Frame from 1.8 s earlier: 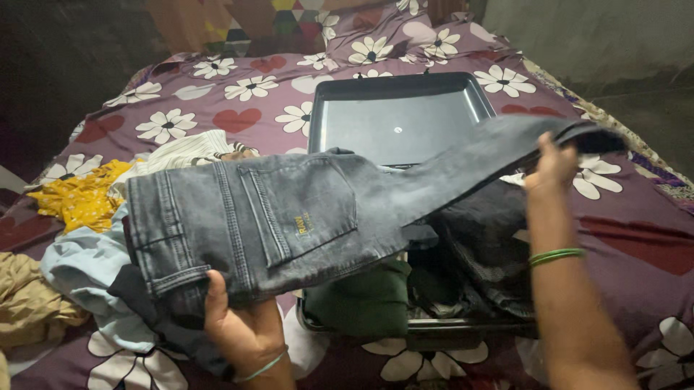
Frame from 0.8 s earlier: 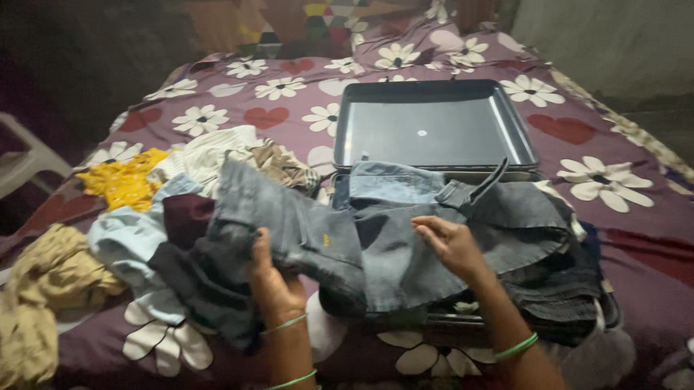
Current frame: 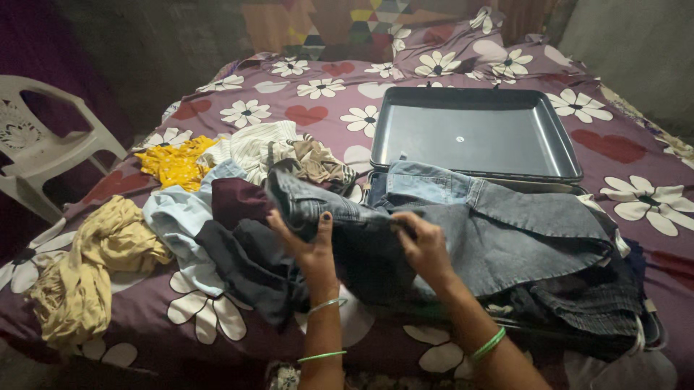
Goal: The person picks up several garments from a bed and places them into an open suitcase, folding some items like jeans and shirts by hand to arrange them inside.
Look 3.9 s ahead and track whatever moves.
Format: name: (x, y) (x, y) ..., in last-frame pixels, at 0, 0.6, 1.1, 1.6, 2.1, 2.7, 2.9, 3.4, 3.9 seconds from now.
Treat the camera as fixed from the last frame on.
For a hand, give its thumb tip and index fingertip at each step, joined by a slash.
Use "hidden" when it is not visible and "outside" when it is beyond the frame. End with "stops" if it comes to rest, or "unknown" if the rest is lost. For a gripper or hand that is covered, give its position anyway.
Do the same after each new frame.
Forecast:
dark grey jeans: (439, 238) (458, 240) (442, 234) (426, 231) (413, 233) stops
left hand: (328, 215)/(276, 207) (419, 301)/(352, 283) (394, 259)/(333, 240) (373, 217)/(319, 201) (375, 200)/(350, 175) (494, 274)/(502, 253) (507, 253)/(516, 231) (519, 259)/(522, 259) (502, 212)/(501, 207)
right hand: (394, 230)/(392, 219) (396, 222)/(392, 213) (438, 288)/(439, 259) (517, 204)/(508, 195) (480, 204)/(477, 180) (565, 235)/(572, 218) (568, 248)/(567, 239) (543, 240)/(547, 221) (647, 233)/(648, 216)

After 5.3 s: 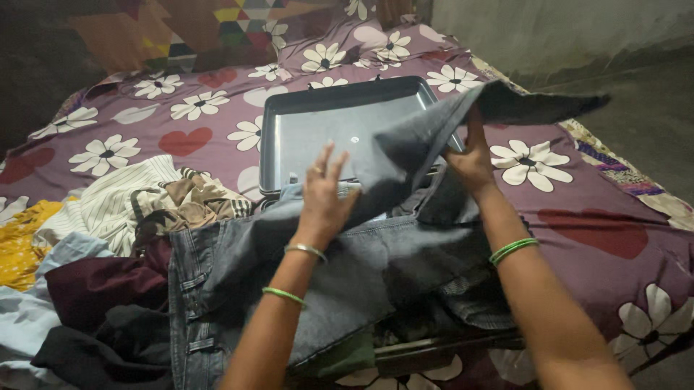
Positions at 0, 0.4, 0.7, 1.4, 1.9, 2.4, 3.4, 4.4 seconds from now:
dark grey jeans: (342, 260) (329, 256) (330, 260) (332, 262) (328, 266) (330, 257) (324, 230) (341, 273)
left hand: (358, 192)/(346, 154) (379, 309)/(379, 271) (383, 325)/(378, 294) (379, 330)/(380, 306) (380, 311)/(387, 307) (379, 298)/(385, 297) (275, 229)/(272, 219) (346, 342)/(330, 344)
right hand: (439, 149)/(469, 102) (440, 236)/(445, 212) (409, 250)/(408, 240) (398, 312)/(377, 278) (386, 273)/(384, 261) (364, 235)/(350, 197) (331, 148)/(333, 146) (392, 272)/(391, 245)

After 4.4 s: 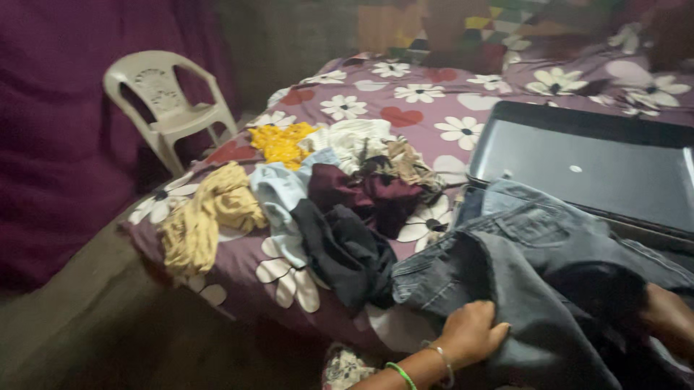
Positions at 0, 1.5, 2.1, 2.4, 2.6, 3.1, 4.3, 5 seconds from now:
dark grey jeans: (526, 271) (321, 150) (247, 76) (279, 169) (287, 181) (284, 182) (280, 188) (280, 188)
left hand: (508, 329)/(487, 322) (255, 77)/(254, 61) (176, 53)/(175, 42) (266, 199)/(264, 192) (296, 230)/(291, 221) (302, 245)/(290, 237) (390, 227)/(370, 197) (517, 267)/(525, 237)
right hand: (582, 299)/(589, 276) (366, 41)/(372, 28) (279, 10)/outside (309, 171)/(308, 165) (323, 223)/(325, 208) (317, 232)/(321, 208) (396, 229)/(398, 199) (526, 273)/(532, 245)

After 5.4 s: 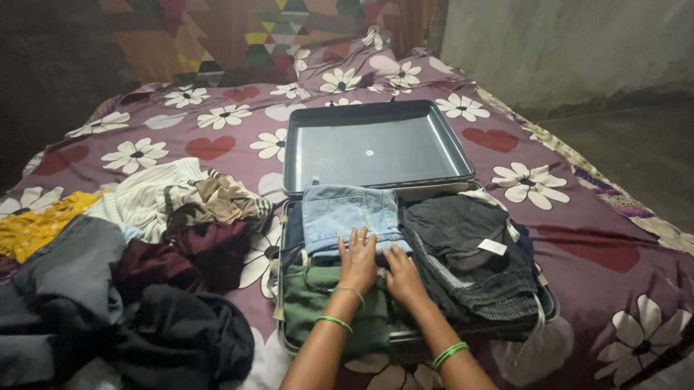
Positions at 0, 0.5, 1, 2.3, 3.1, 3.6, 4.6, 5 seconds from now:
light blue cargo jeans: (349, 218) (349, 218) (349, 218) (322, 214) (317, 209) (384, 198) (389, 248) (390, 251)
left hand: (372, 261)/(372, 235) (371, 238)/(369, 231) (369, 230)/(369, 221) (261, 197)/(261, 200) (259, 187)/(258, 185) (309, 197)/(306, 188) (298, 280)/(306, 276) (303, 285)/(308, 285)
right hand: (387, 273)/(384, 246) (387, 275)/(384, 246) (386, 276)/(383, 247) (386, 260)/(378, 239) (405, 211)/(395, 205) (499, 150)/(480, 134) (399, 287)/(402, 259) (412, 276)/(404, 255)

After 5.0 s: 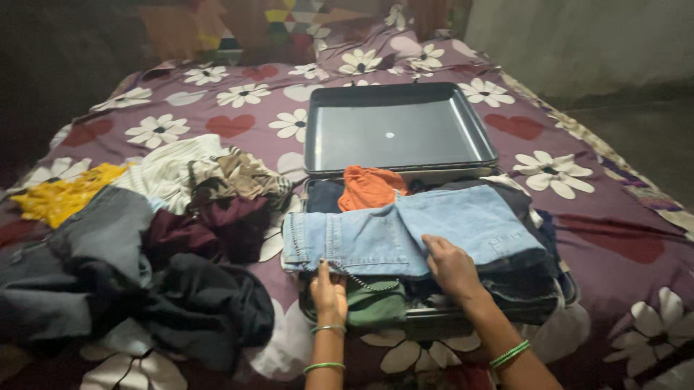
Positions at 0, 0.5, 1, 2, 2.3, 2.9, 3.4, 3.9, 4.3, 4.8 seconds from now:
light blue cargo jeans: (410, 233) (408, 227) (433, 226) (438, 228) (439, 229) (437, 232) (440, 233) (434, 228) (430, 229) (425, 223)
left hand: (323, 262)/(328, 262) (332, 264)/(327, 262) (338, 263)/(335, 263) (346, 262)/(340, 255) (346, 260)/(342, 255) (348, 261)/(344, 257) (348, 261)/(341, 253) (318, 283)/(297, 269) (307, 267)/(310, 245) (310, 214)/(311, 203)
right hand: (432, 257)/(425, 237) (474, 184)/(465, 167) (575, 193)/(582, 176) (474, 244)/(481, 210) (528, 226)/(527, 205) unknown

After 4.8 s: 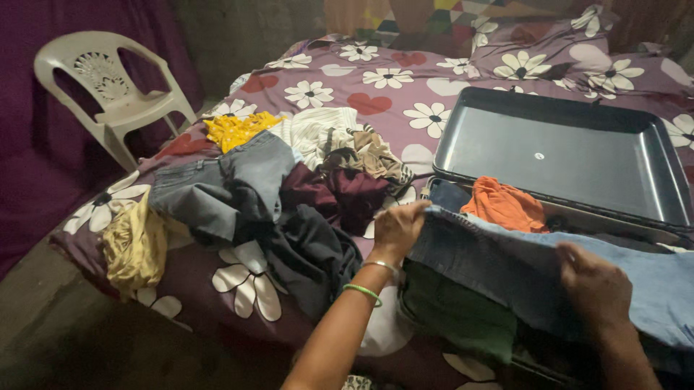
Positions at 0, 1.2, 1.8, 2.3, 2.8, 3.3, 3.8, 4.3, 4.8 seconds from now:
light blue cargo jeans: (548, 271) (554, 270) (558, 274) (558, 274) (556, 276) (552, 268) (532, 299) stops
left hand: (423, 215)/(427, 206) (476, 239)/(477, 217) (468, 245)/(468, 217) (504, 310)/(506, 278) (507, 311)/(514, 308) (485, 266)/(516, 264) (418, 314)/(446, 310) (590, 311)/(613, 280) (651, 269)/(642, 256)
right hand: (563, 256)/(561, 244) (543, 246)/(532, 217) (532, 260)/(531, 231) (515, 306)/(510, 283) (563, 349)/(566, 321) (667, 362)/(639, 318) outside/(544, 366) outside outside

